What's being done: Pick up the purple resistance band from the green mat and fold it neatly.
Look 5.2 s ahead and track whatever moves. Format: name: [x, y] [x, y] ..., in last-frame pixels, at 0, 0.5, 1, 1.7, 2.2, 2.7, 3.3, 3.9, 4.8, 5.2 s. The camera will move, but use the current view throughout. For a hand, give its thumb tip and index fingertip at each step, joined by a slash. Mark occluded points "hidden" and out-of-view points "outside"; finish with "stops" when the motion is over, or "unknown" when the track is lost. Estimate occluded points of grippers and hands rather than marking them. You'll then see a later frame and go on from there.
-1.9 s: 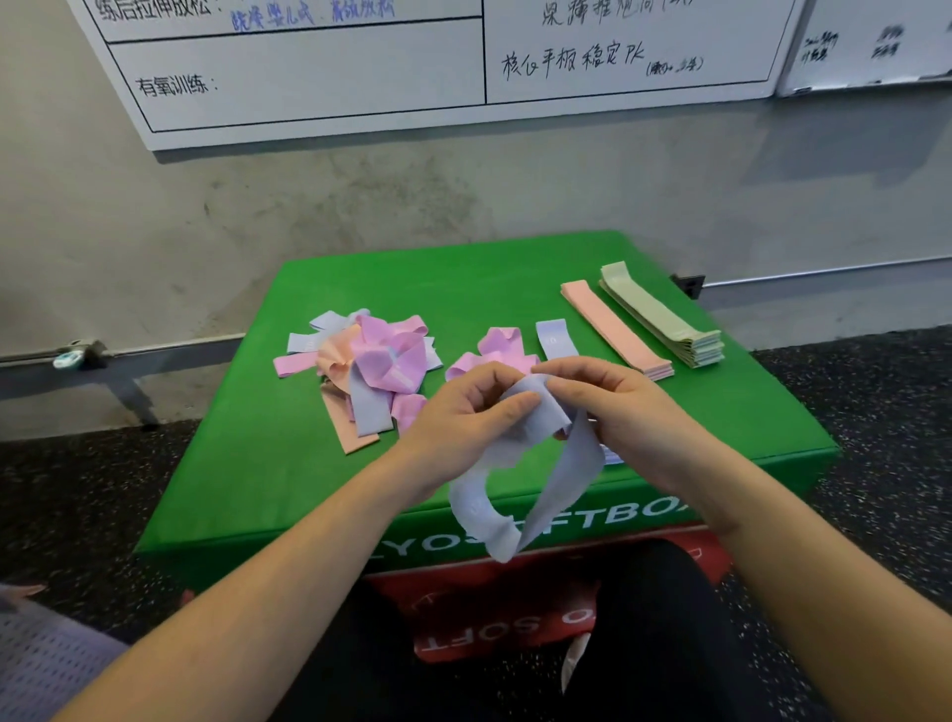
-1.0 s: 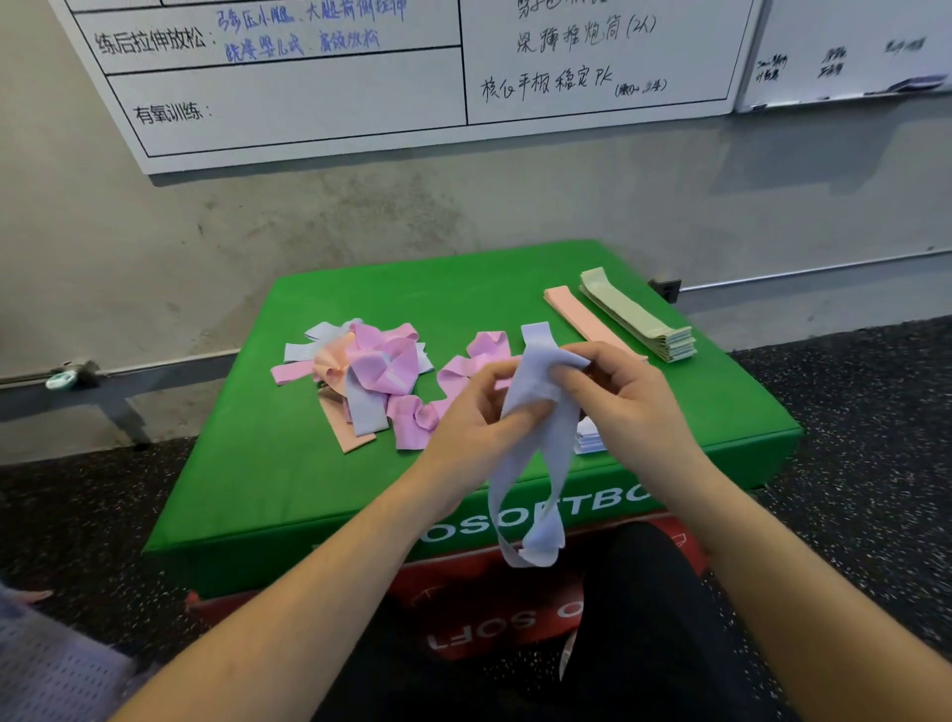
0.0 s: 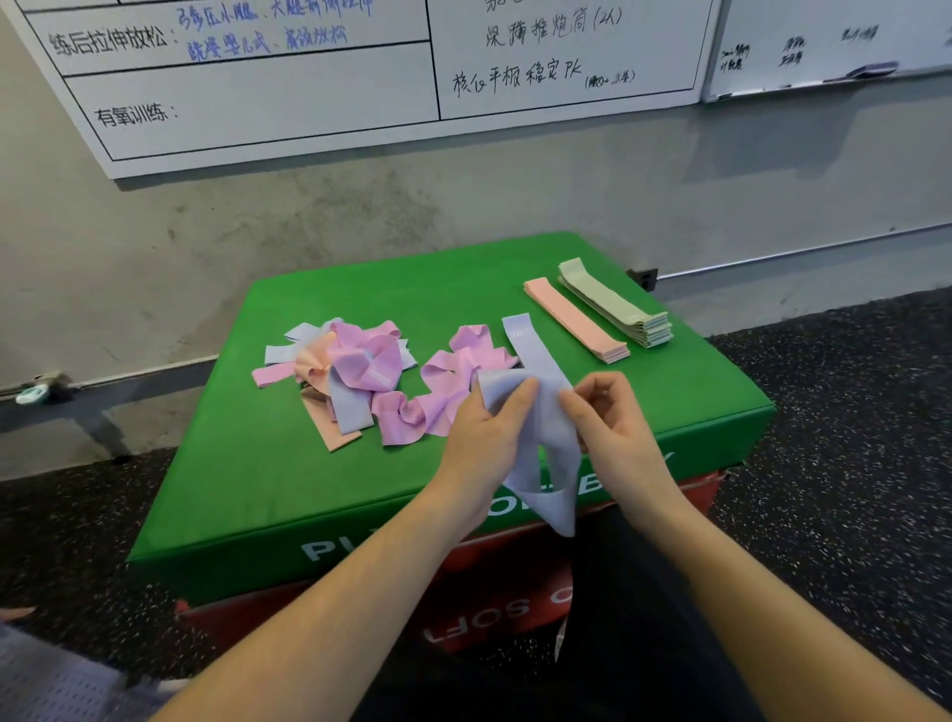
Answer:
lavender resistance band: [541, 435] [517, 431] [527, 452] [509, 440] [491, 434] [495, 419] [519, 386] [540, 342] [544, 374] [544, 380]
left hand: [531, 380]/[542, 381] [480, 366]/[467, 362] [497, 413]/[499, 406] [468, 405]/[445, 396] [449, 389]/[418, 375] [464, 380]/[467, 371] [480, 327]/[475, 325] [505, 280]/[501, 279] [514, 310]/[509, 309] [516, 322]/[508, 311]
right hand: [558, 394]/[565, 397] [553, 462]/[589, 482] [566, 463]/[589, 459] [564, 473]/[546, 444] [545, 461]/[538, 413] [546, 439]/[553, 457] [579, 426]/[606, 441] [592, 395]/[593, 385] [582, 418]/[578, 420] [582, 424]/[576, 418]

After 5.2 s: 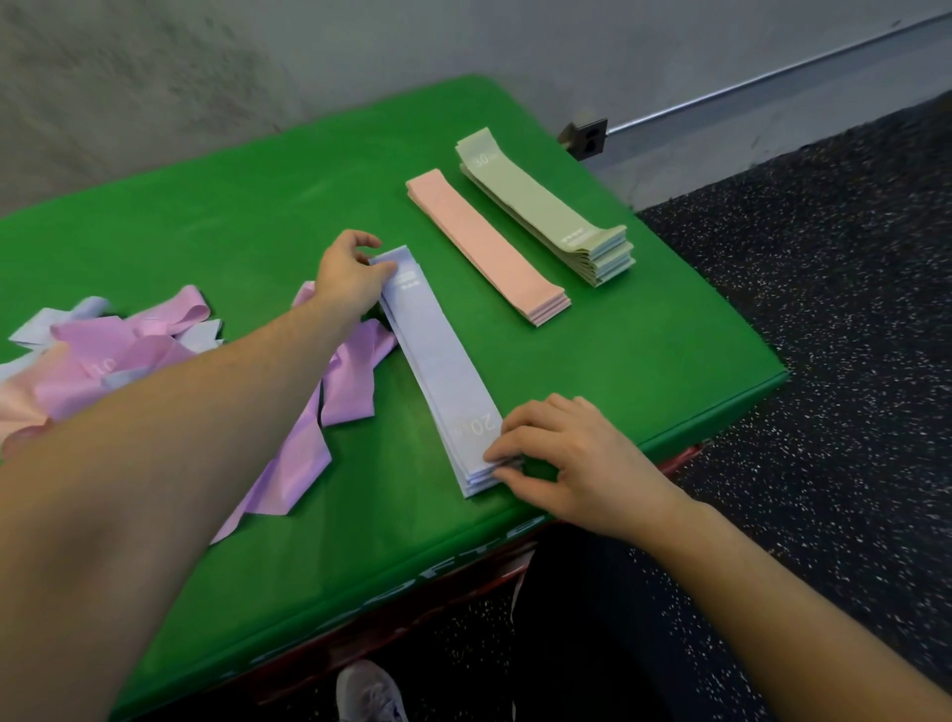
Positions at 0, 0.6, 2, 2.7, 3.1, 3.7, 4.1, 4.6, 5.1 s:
lavender resistance band: [442, 365] [427, 329] stops
lavender resistance band: [91, 502] [91, 502] [91, 502] [94, 448] [39, 471] [68, 458] [83, 439] [145, 469] [67, 562]
left hand: [393, 263]/[378, 244] [334, 302]/[340, 294] [104, 430]/[117, 423] [83, 454]/[92, 442] [84, 449]/[110, 419] [139, 449]/[133, 430] [131, 451]/[140, 440] [147, 462]/[127, 425] [164, 462]/[134, 436]
right hand: [496, 468]/[488, 455] [461, 457]/[448, 445] [192, 362]/[175, 351] [180, 414]/[178, 412] [142, 431]/[154, 432] [141, 424]/[182, 429] [188, 377]/[199, 365] [213, 361]/[217, 336] [167, 443]/[167, 377]

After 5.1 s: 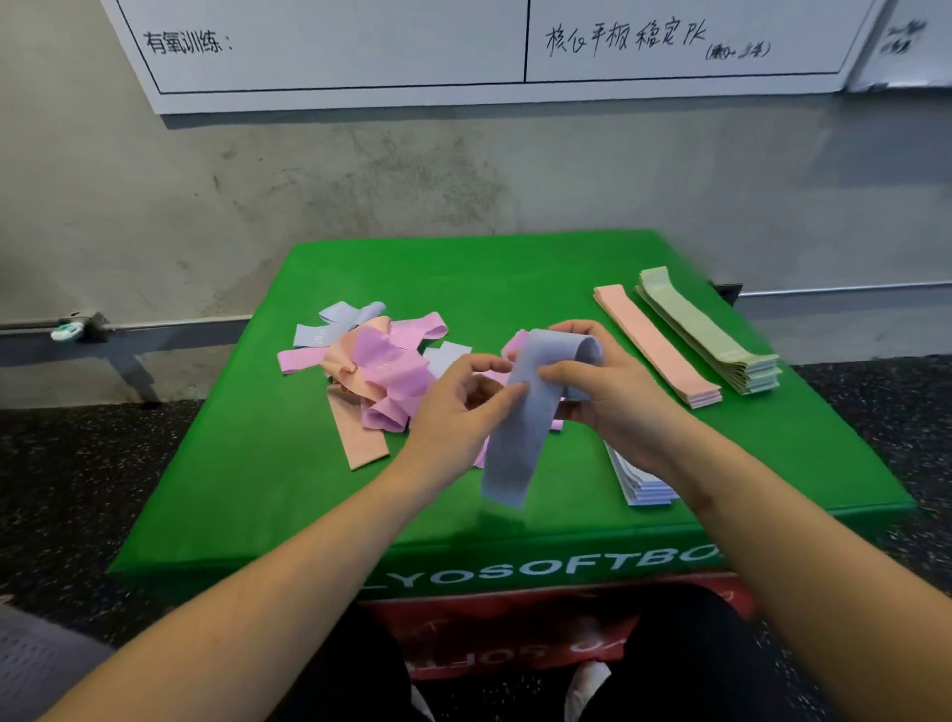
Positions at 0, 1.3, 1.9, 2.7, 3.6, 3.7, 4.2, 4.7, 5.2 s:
lavender resistance band: [531, 399] [592, 438] [645, 442] [643, 396] [615, 399] [616, 400] [609, 413] [605, 413] [614, 411]
left hand: [519, 386]/[516, 367] [610, 369]/[635, 375] [644, 331]/[670, 342] [606, 292]/[610, 294] [582, 327]/[586, 309] [587, 325]/[592, 308] [587, 331]/[580, 312] [612, 361]/[594, 321] [615, 332]/[592, 304]
right hand: [536, 374]/[543, 342] [628, 351]/[612, 348] [673, 389]/[646, 404] [698, 444]/[698, 436] [662, 471]/[651, 463] [665, 472]/[654, 468] [658, 479]/[648, 477] [647, 491]/[631, 470] [657, 467]/[642, 444]

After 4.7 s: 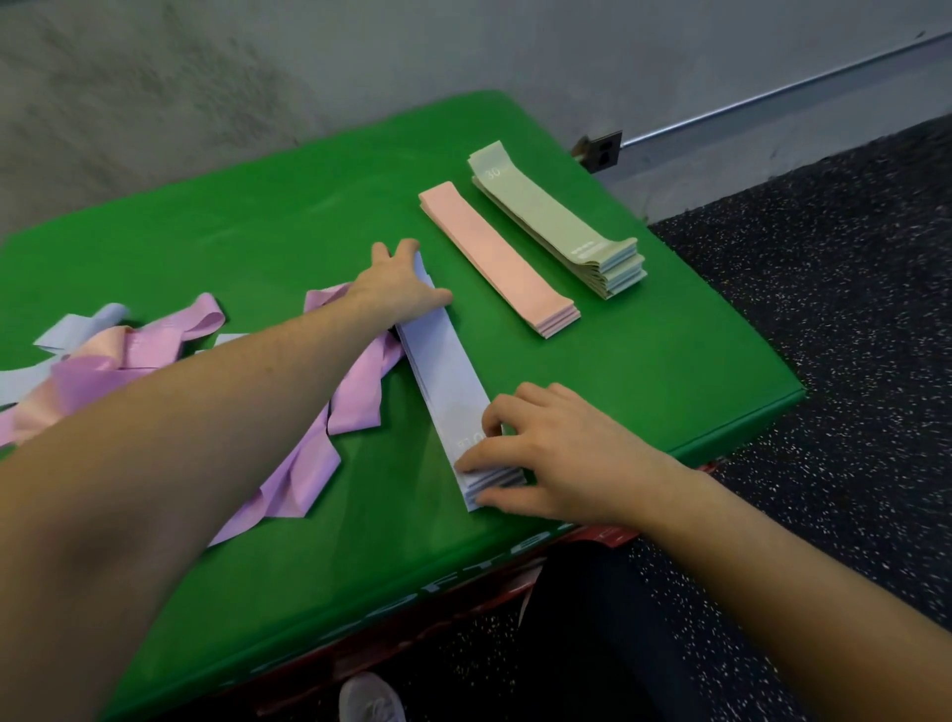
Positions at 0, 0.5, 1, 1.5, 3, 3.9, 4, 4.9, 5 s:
lavender resistance band: [226, 339] [226, 339] [226, 339] [226, 339] [205, 380] [223, 475] [252, 534] outside outside
left hand: [445, 296]/[415, 246] [430, 261]/[396, 227] [270, 365]/[275, 374] [142, 492]/[148, 468] [160, 448]/[161, 425] [231, 512]/[113, 415] [216, 526]/[139, 438] [70, 721]/[141, 701] outside/[113, 666]
right hand: [477, 497]/[461, 465] [470, 477]/[461, 435] [425, 460]/[416, 451] [276, 444]/[248, 433] [206, 367]/[220, 364] [79, 448]/[111, 439] [84, 478]/[121, 479] [136, 689]/[93, 681] [129, 675]/[135, 643]

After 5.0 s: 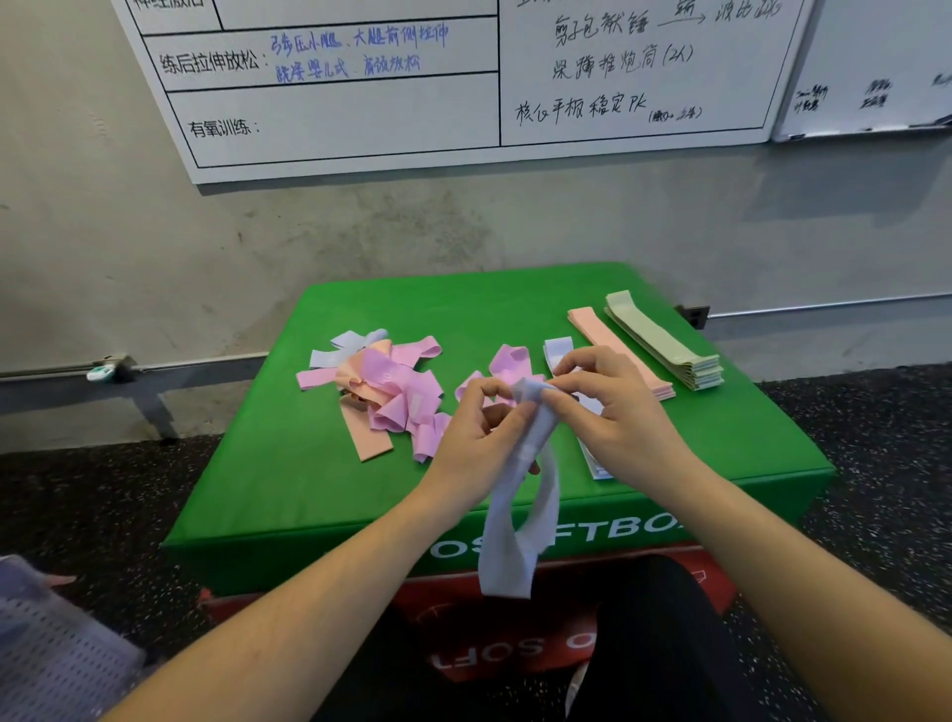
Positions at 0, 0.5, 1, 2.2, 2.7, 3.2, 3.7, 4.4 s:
lavender resistance band: [521, 479] [535, 473] [548, 505] [552, 445] [565, 424] [587, 388] [582, 403] [568, 362]
left hand: [535, 400]/[525, 398] [529, 409]/[523, 428] [558, 430]/[554, 441] [510, 348]/[518, 359] [531, 334]/[533, 334] [565, 307]/[559, 305] [565, 326]/[559, 326] [553, 332]/[547, 324]
right hand: [543, 392]/[536, 391] [539, 412]/[541, 403] [564, 393]/[562, 432] [581, 465]/[575, 475] [607, 487]/[612, 462] [639, 460]/[632, 455] [617, 442]/[613, 430] [612, 423]/[608, 419]

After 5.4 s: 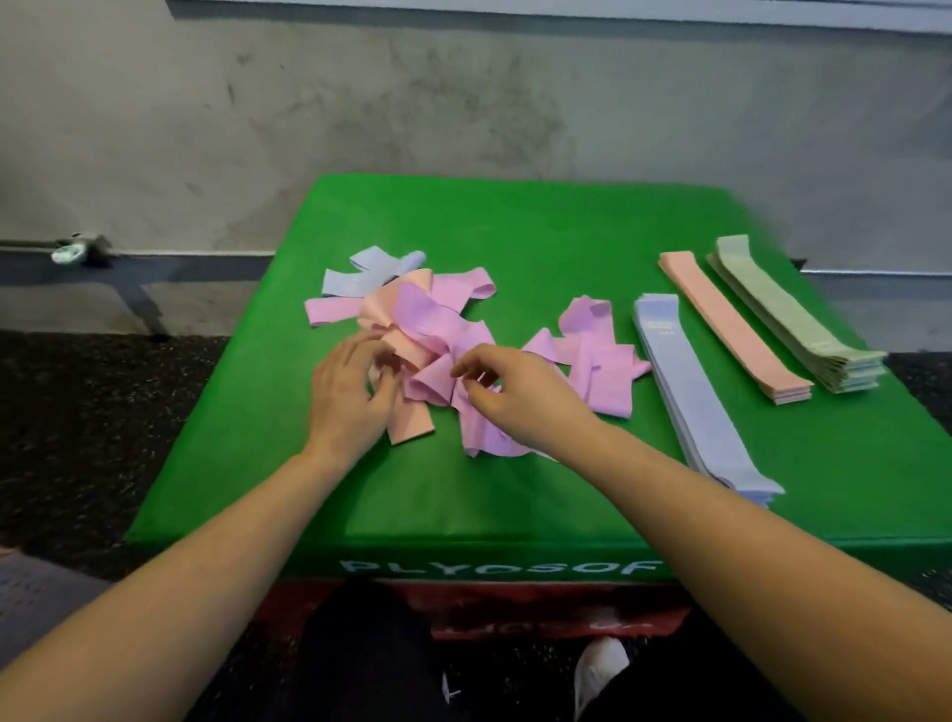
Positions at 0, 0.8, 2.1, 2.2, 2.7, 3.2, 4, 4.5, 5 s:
lavender resistance band: [372, 271] [369, 270] [495, 339] [522, 352] [607, 395] [647, 433] [660, 553] [673, 536] [702, 509]
left hand: [391, 373]/[392, 356] [370, 331]/[364, 324] [485, 373]/[436, 310] [516, 381]/[488, 316] [558, 395]/[572, 377] [675, 377]/[668, 393] [727, 437]/[731, 431] [801, 438]/[824, 438] [788, 403]/[820, 432]
right hand: [468, 382]/[453, 374] [382, 282]/[388, 278] [528, 298]/[497, 300] [540, 301]/[525, 310] [681, 349]/[650, 365] [715, 409]/[690, 409] [721, 443]/[724, 417] [770, 407]/[794, 393] [817, 417]/[824, 377]

